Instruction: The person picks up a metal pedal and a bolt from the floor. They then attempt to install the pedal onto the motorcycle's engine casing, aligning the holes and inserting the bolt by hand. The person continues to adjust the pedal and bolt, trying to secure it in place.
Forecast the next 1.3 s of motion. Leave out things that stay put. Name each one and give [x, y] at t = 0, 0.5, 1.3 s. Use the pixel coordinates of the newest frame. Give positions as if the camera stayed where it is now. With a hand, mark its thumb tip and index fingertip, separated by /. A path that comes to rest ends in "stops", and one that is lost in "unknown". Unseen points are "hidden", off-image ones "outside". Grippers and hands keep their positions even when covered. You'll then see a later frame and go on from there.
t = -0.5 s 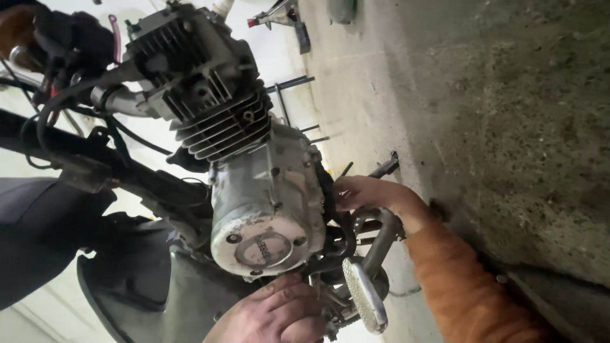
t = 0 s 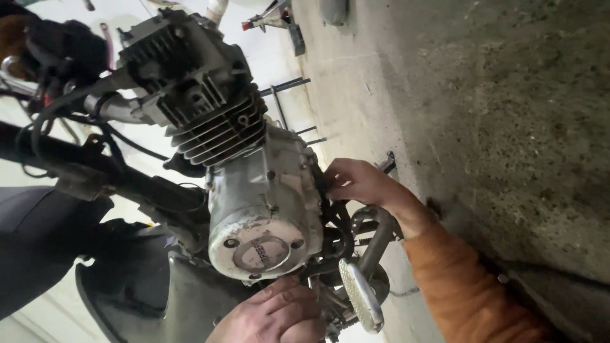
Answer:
right hand: [328, 195]/[323, 185] [323, 196]/[318, 188] [378, 153]/[362, 158]

